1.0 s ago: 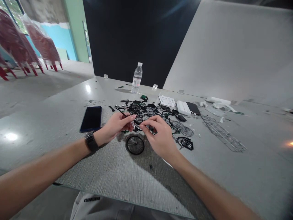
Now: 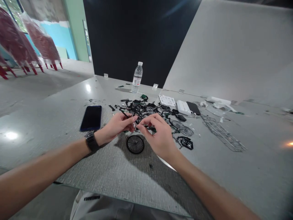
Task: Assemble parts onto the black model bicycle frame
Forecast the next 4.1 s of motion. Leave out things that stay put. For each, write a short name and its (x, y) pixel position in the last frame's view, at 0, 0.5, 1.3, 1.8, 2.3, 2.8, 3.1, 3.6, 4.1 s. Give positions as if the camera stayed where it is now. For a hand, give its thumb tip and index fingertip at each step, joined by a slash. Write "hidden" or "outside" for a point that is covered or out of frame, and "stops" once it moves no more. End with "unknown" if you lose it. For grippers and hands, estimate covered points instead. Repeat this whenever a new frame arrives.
black model bicycle frame: (130, 117) (122, 106) (122, 106) (121, 106) (121, 105) (113, 97) (111, 95) (108, 94) (107, 93)
left hand: (140, 117)/(137, 123) (131, 108)/(130, 112) (132, 108)/(129, 113) (132, 108)/(130, 113) (131, 107)/(129, 112) (120, 97)/(118, 101) (118, 95)/(115, 100) (115, 95)/(114, 99) (113, 93)/(112, 98)
right hand: (139, 125)/(139, 125) (150, 124)/(147, 124) (144, 132)/(140, 130) (144, 132)/(140, 130) (143, 133)/(136, 130) (143, 124)/(139, 123) (133, 114)/(130, 111) (128, 111)/(127, 111) (127, 109)/(127, 109)

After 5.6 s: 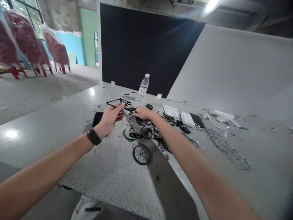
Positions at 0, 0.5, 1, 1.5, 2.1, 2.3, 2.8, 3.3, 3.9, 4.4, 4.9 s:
black model bicycle frame: (120, 103) (120, 103) (119, 103) (122, 105) (124, 106) (124, 106) (125, 106) (127, 109) (130, 111) stops
left hand: (126, 104)/(124, 108) (126, 104)/(124, 109) (125, 103)/(123, 108) (128, 106)/(125, 110) (130, 107)/(127, 113) (130, 108)/(128, 112) (131, 108)/(128, 113) (133, 110)/(129, 115) (135, 113)/(132, 117) stops
right hand: (132, 115)/(137, 118) (135, 110)/(135, 116) (143, 124)/(143, 124) (158, 123)/(154, 124) (155, 125)/(156, 126) (157, 125)/(156, 124) (158, 124)/(156, 123) (174, 137)/(173, 136) (168, 139)/(164, 137) (163, 142)/(161, 141) (177, 136)/(174, 134)

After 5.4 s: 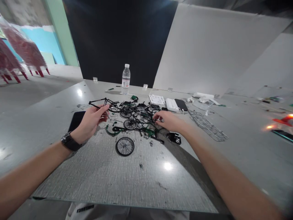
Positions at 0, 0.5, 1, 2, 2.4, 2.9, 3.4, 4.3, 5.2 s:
black model bicycle frame: (105, 103) (105, 104) (105, 103) (103, 103) (103, 103) (104, 104) (111, 110) (119, 115) (121, 115)
left hand: (111, 105)/(109, 110) (112, 105)/(109, 110) (111, 105)/(109, 110) (110, 104)/(109, 109) (109, 104)/(109, 109) (111, 105)/(110, 110) (117, 109)/(117, 112) (123, 111)/(122, 118) (125, 115)/(129, 114)
right hand: (157, 121)/(153, 121) (149, 122)/(144, 122) (151, 121)/(150, 124) (148, 114)/(146, 117) (145, 111)/(145, 114) (142, 105)/(143, 109) (142, 117)/(140, 116) (133, 124)/(132, 125) (132, 123)/(133, 126)

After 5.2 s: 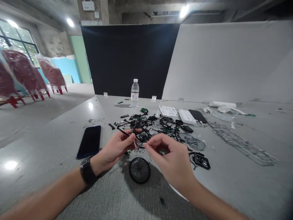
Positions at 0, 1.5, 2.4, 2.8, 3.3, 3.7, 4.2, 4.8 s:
black model bicycle frame: (133, 133) (135, 136) (128, 132) (130, 132) (131, 134) (131, 134) (135, 138) (139, 141)
small silver chainring: hidden hidden (153, 143) (153, 140) (156, 134) (162, 129) (156, 132) (147, 133)
left hand: (139, 134)/(142, 132) (142, 137)/(144, 138) (136, 132)/(135, 136) (137, 134)/(138, 139) (138, 136)/(137, 144) (139, 137)/(136, 145) (143, 142)/(140, 148) (146, 146)/(143, 153)
right hand: (146, 144)/(148, 148) (150, 138)/(149, 135) (155, 142)/(152, 142) (154, 140)/(154, 143) (157, 132)/(155, 135) (161, 128)/(156, 130) (156, 128)/(149, 131) (149, 131)/(143, 131)

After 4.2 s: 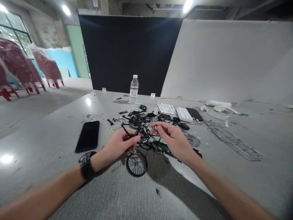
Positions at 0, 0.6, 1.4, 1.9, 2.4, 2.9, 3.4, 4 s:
black model bicycle frame: (135, 133) (139, 136) (139, 137) (135, 131) (136, 131) (137, 134) (140, 137) (141, 140)
small silver chainring: (155, 128) (147, 128) (143, 130) (138, 123) (138, 124) (142, 127) (144, 130) (147, 134)
left hand: (143, 137)/(140, 143) (146, 141)/(142, 147) (146, 143)/(142, 149) (141, 134)/(138, 143) (141, 135)/(137, 144) (143, 140)/(144, 141) (145, 144)/(146, 146) (148, 147)/(145, 151)
right hand: (156, 124)/(149, 127) (149, 126)/(142, 127) (146, 127)/(142, 128) (148, 133)/(144, 130) (152, 134)/(147, 131) (151, 133)/(149, 132) (152, 131)/(150, 132) (150, 131)/(147, 131)

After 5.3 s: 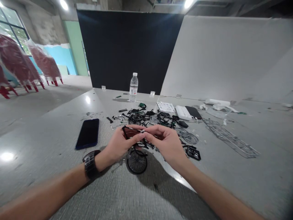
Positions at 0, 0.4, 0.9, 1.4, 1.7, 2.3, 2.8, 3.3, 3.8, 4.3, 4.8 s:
black model bicycle frame: (136, 134) (135, 134) (134, 134) (134, 135) (134, 136) (135, 138) (134, 138) (133, 137) (133, 136) (131, 135) (125, 130)
small silver chainring: (143, 131) (142, 132) (142, 132) (141, 133) (141, 133) (142, 135) (141, 134) (140, 133) (139, 133) (137, 131) (132, 125)
left hand: (146, 135)/(145, 129) (145, 133)/(145, 130) (143, 133)/(144, 129) (143, 134)/(146, 128) (142, 134)/(147, 129) (140, 131)/(148, 129) (141, 132)/(146, 131) (139, 131)/(144, 130) (139, 131)/(143, 131) (139, 128)/(141, 129) (133, 121)/(135, 122)
right hand: (143, 133)/(142, 132) (144, 132)/(143, 132) (144, 133)/(145, 134) (146, 131)/(146, 134) (146, 131)/(147, 134) (146, 132)/(146, 134) (146, 133)/(146, 135) (144, 134)/(145, 137) (144, 135)/(145, 139) (143, 135)/(144, 140) (142, 143)/(143, 141)

